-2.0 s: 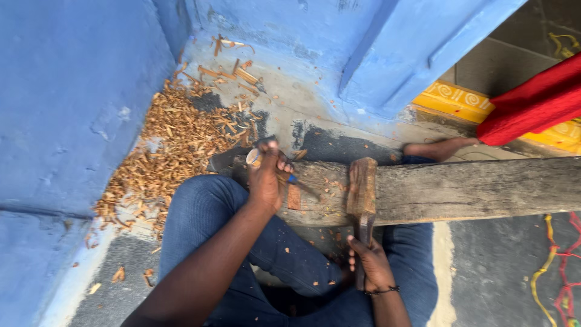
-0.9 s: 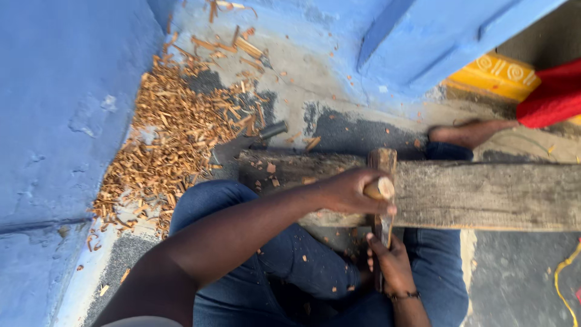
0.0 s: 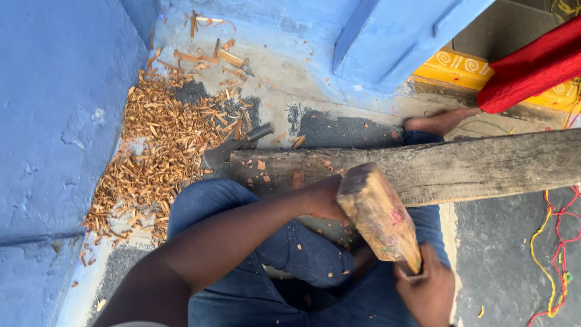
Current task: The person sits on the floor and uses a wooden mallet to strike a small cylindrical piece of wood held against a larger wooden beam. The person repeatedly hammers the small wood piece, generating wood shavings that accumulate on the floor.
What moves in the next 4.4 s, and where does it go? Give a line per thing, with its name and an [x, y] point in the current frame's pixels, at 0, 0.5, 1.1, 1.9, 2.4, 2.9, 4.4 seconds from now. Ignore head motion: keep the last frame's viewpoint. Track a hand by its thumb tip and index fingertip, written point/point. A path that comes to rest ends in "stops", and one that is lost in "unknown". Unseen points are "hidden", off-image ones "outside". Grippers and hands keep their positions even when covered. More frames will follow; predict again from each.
wooden mallet: [386, 225] [563, 280] [546, 293] [477, 229] [498, 247] [561, 284] [364, 207]
chisel with round wooden handle: [356, 191] [350, 190] [358, 194] [348, 205] [345, 173] [358, 186] [310, 189]
left hand: [364, 222]/[370, 205] [363, 206]/[363, 196] [366, 214]/[366, 203] [350, 223]/[358, 210] [360, 185]/[354, 177] [363, 202]/[366, 193] [325, 205]/[316, 194]
right hand: [397, 261]/[414, 251] [523, 264]/[545, 271] [447, 271]/[467, 275] [420, 253]/[431, 259] [431, 258]/[434, 264] [529, 270]/[527, 276] [368, 250]/[388, 239]

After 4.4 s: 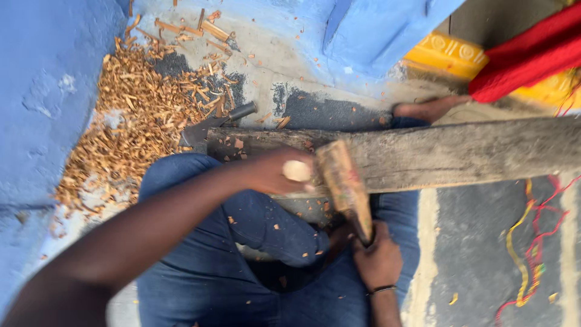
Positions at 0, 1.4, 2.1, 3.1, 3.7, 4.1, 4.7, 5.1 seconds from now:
wooden mallet: [350, 193] [477, 207] [366, 174] [468, 202] [514, 261] [326, 175] [358, 180] [375, 181]
chisel with round wooden handle: [295, 173] [287, 151] [296, 180] [271, 167] [280, 173] [284, 168] [288, 161] [289, 140]
left hand: [310, 190]/[302, 178] [307, 155]/[296, 155] [317, 191]/[301, 184] [298, 172]/[294, 168] [308, 178]/[289, 177] [287, 175]/[281, 166] [307, 175]/[302, 165] [316, 139]/[311, 134]
right hand: [351, 236]/[372, 225] [383, 218]/[396, 217] [344, 210]/[358, 203] [374, 223]/[387, 220] [481, 235]/[477, 245] [367, 199]/[369, 175] [338, 219]/[344, 218] [347, 213]/[354, 218]

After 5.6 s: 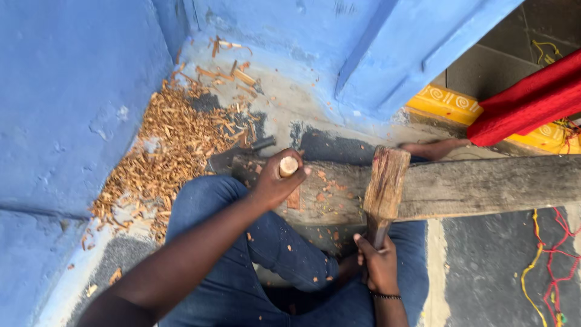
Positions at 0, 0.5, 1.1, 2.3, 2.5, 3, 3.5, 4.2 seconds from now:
wooden mallet: [383, 205] [498, 227] [369, 219] [396, 216] [387, 216] [368, 213] [370, 215] [373, 214]
chisel with round wooden handle: [288, 171] [298, 197] [295, 177] [281, 151] [281, 162] [309, 179] [270, 153] [279, 149]
left hand: [313, 173]/[301, 173] [316, 202]/[303, 199] [312, 181]/[303, 168] [303, 147]/[291, 152] [302, 154]/[290, 157] [322, 180]/[320, 167] [293, 153]/[291, 146] [302, 147]/[302, 145]
right hand: [356, 236]/[363, 240] [464, 224]/[454, 221] [346, 245]/[360, 239] [366, 236]/[370, 238] [360, 235]/[366, 238] [345, 234]/[350, 236] [345, 236]/[356, 230] [350, 234]/[356, 236]

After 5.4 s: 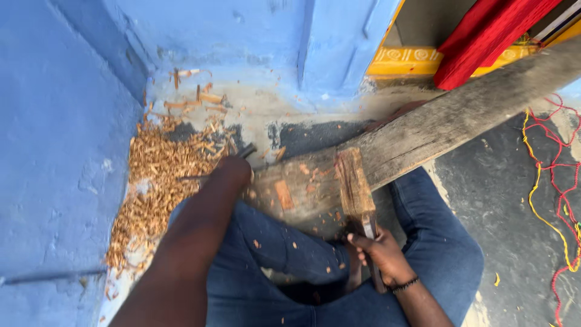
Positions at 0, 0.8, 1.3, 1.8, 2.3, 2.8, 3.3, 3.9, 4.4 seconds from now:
wooden mallet: [360, 205] [353, 200] [345, 207] [348, 202] [345, 202] [344, 194] [345, 198] [347, 190] [344, 192]
chisel with round wooden handle: [222, 176] [277, 172] [308, 165] [304, 170] [309, 167] [327, 166] [335, 171] [334, 170] [314, 149]
long weathered wooden beam: [418, 136] [398, 124] [372, 128] stops
left hand: [249, 191]/[245, 185] [284, 185]/[277, 172] [320, 181]/[317, 169] [311, 186]/[305, 180] [318, 179]/[318, 173] [334, 178]/[340, 167] [339, 182]/[340, 178] [347, 179]/[351, 171] [334, 156]/[333, 145]
right hand: [351, 238]/[356, 237] [345, 229]/[351, 225] [340, 235]/[345, 234] [341, 229]/[347, 226] [336, 230]/[340, 229] [335, 222]/[339, 219] [335, 224]/[340, 222] [338, 216]/[341, 217] [335, 218]/[338, 217]

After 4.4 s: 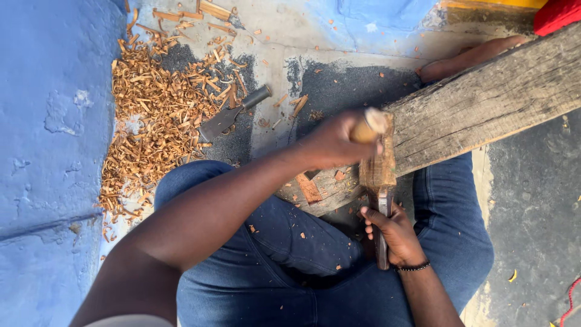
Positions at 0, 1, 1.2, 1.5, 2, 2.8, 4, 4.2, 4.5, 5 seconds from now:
wooden mallet: [379, 180] [375, 179] [375, 180] [443, 178] [515, 172] [359, 164] [367, 186] [370, 184] [363, 184] [547, 225]
chisel with round wooden handle: [359, 134] [334, 152] [332, 149] [336, 160] [333, 159] hidden [303, 145] [308, 141] [311, 145] [322, 161]
left hand: [384, 150]/[385, 133] [353, 171]/[342, 164] [352, 164]/[343, 160] [350, 176]/[344, 168] [343, 173]/[337, 166] [340, 181]/[321, 175] [333, 154]/[312, 153] [335, 152]/[315, 150] [335, 157]/[317, 154] [340, 174]/[323, 167]
right hand: [363, 210]/[366, 207] [361, 214]/[364, 211] [361, 213]/[365, 211] [389, 215]/[400, 203] [430, 182]/[429, 179] [391, 187]/[404, 160] [354, 197]/[348, 203] [355, 194]/[347, 201] [351, 198]/[344, 203] [465, 218]/[480, 188]

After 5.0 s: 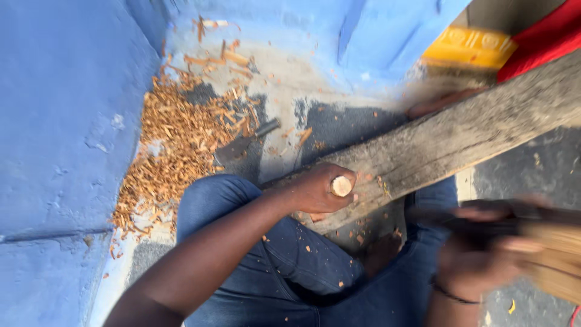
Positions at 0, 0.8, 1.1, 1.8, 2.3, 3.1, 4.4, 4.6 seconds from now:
wooden mallet: [540, 245] outside [371, 194] [572, 184] outside [424, 177] [353, 198] [354, 200]
chisel with round wooden handle: [339, 186] [330, 185] [326, 187] [319, 190] [313, 189] [314, 189] [323, 181] [326, 181]
left hand: [355, 199]/[339, 192] [345, 200]/[329, 194] [334, 208]/[327, 199] [338, 206]/[321, 198] [335, 202]/[317, 200] [331, 204]/[317, 200] [348, 194]/[326, 198] [347, 194]/[328, 196]
right hand: [471, 238]/[482, 213] [521, 243]/[516, 243] [397, 214]/[412, 191] [457, 171]/[459, 167] [485, 177]/[493, 169] [395, 198]/[409, 184] [349, 229]/[346, 225] [351, 229]/[347, 227]

